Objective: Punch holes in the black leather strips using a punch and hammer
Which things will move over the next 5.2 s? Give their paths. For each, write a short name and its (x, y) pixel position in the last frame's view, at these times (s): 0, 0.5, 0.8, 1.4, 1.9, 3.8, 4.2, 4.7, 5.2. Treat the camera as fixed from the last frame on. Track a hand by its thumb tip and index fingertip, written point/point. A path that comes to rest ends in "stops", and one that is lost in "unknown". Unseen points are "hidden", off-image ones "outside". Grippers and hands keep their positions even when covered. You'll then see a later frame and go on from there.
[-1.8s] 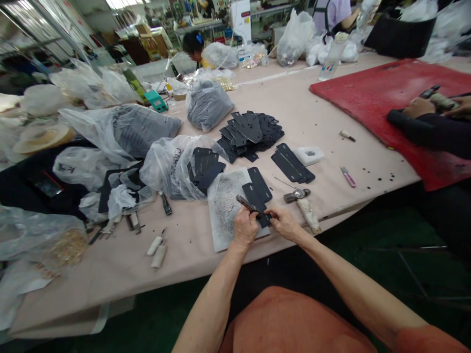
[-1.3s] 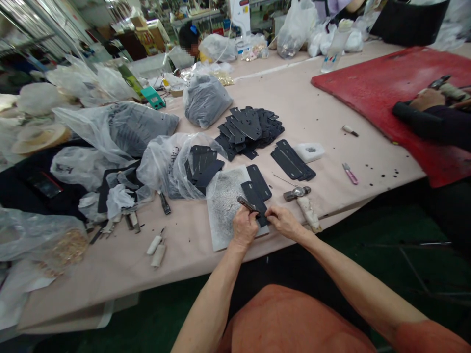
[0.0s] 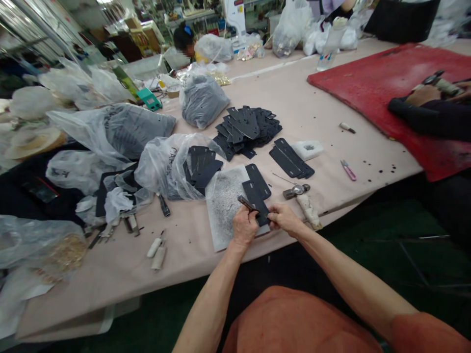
metal hole punch: (248, 204) (232, 202) (239, 205) (245, 210) (243, 207) (256, 204) (253, 207) (238, 203) (239, 202)
hammer with wrapped handle: (305, 202) (305, 202) (305, 202) (305, 202) (305, 202) (281, 190) (298, 192) (302, 201) (302, 201)
black leather strip: (255, 203) (251, 196) (251, 194) (252, 194) (252, 194) (249, 194) (249, 194) (249, 194) (255, 198)
left hand: (253, 212)/(255, 210) (245, 206)/(245, 205) (251, 209)/(251, 206) (254, 211)/(255, 208) (252, 210)/(253, 206) (253, 211)/(255, 213) (253, 212)/(254, 212) (248, 208)/(251, 205) (248, 207)/(250, 205)
right hand: (269, 218)/(267, 217) (260, 208)/(260, 208) (260, 208)/(262, 209) (261, 208)/(262, 209) (261, 208)/(261, 209) (293, 211)/(269, 186) (299, 202)/(296, 181) (266, 208)/(263, 199) (268, 214)/(261, 204)

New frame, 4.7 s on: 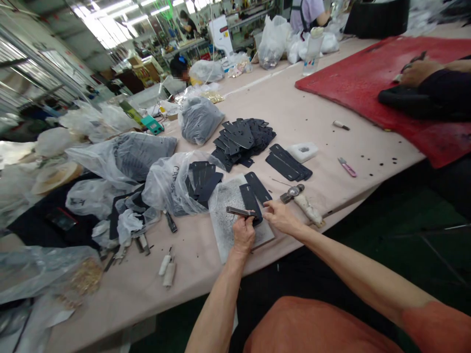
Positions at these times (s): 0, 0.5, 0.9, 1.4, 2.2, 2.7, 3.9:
metal hole punch: (240, 212) (241, 211) (245, 208) (248, 206) (241, 215) (238, 213) (245, 215)
right hand: (267, 213)/(264, 205) (270, 220)/(263, 210) (269, 221)/(266, 220) (268, 221)/(269, 221) (265, 222)/(266, 219) (266, 223)/(260, 211) (266, 222)/(260, 211)

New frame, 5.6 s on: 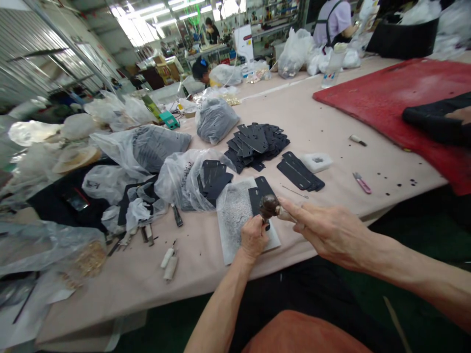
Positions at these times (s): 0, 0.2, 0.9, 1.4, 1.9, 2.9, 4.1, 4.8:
metal hole punch: (266, 224) (266, 224) (248, 215) (228, 213) (246, 205) (251, 210) (244, 213) (238, 212)
hammer with wrapped handle: (284, 213) (284, 216) (306, 211) stops
black leather strip: (255, 202) (255, 202) (255, 202) (259, 209) (260, 212) (300, 169) stops
black leather strip: (264, 186) (264, 186) (264, 186) (264, 186) (264, 186) (264, 186) (266, 193) (270, 203)
left hand: (263, 224)/(264, 223) (262, 224)/(265, 224) (257, 220)/(259, 216) (242, 216)/(242, 218) (256, 214)/(257, 213) (258, 218)/(260, 211) (248, 217)/(250, 215) (246, 216)/(246, 217)
right hand: (301, 224)/(281, 199) (303, 228)/(282, 203) (285, 214)/(282, 209) (274, 230)/(266, 211) (276, 231)/(271, 226) (350, 243)/(348, 243) (268, 190)/(271, 184) (272, 197)/(273, 197)

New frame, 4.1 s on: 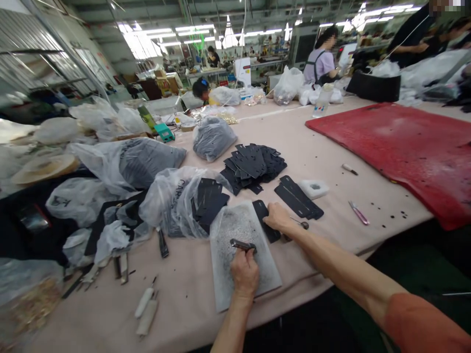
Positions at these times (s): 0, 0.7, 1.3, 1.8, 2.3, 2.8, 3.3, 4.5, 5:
metal hole punch: (243, 245) (236, 243) (241, 236) (247, 236) (247, 238) (252, 236) (257, 235) (259, 233) (260, 232)
hammer with wrapped handle: (300, 226) (300, 226) (300, 226) (300, 226) (300, 226) (300, 226) (307, 241) (295, 220) (299, 228)
black leather strip: (266, 221) (272, 234) (271, 273) stops
left hand: (248, 250)/(250, 247) (245, 249)/(245, 249) (251, 242)/(252, 238) (256, 242)/(257, 238) (258, 243)/(259, 240) (258, 243)/(259, 238) (259, 243)/(260, 242) stops
right hand: (268, 217)/(270, 210) (273, 226)/(274, 226) (272, 260)/(266, 241) (271, 260)/(265, 242) (270, 261)/(265, 242) (271, 264)/(266, 243) (294, 257)/(292, 242) (316, 245)/(298, 211) unknown

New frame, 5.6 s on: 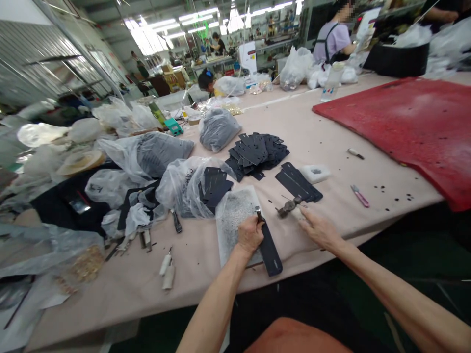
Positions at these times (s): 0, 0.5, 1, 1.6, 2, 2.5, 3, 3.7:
metal hole punch: (259, 215) (241, 211) (241, 220) (248, 224) (250, 226) (255, 227) (257, 227) (264, 227)
black leather strip: (269, 248) (267, 246) (260, 226) (258, 218) stops
left hand: (259, 223)/(260, 223) (250, 217)/(251, 218) (252, 226)/(253, 227) (255, 230)/(257, 225) (257, 232)/(259, 226) (260, 232)/(262, 228) stops
right hand: (301, 222)/(299, 209) (268, 237)/(272, 237) (264, 218)/(267, 221) (270, 240)/(267, 230) (269, 240)/(267, 230) (269, 240)/(267, 229) (291, 230)/(294, 218) (298, 225)/(297, 215)

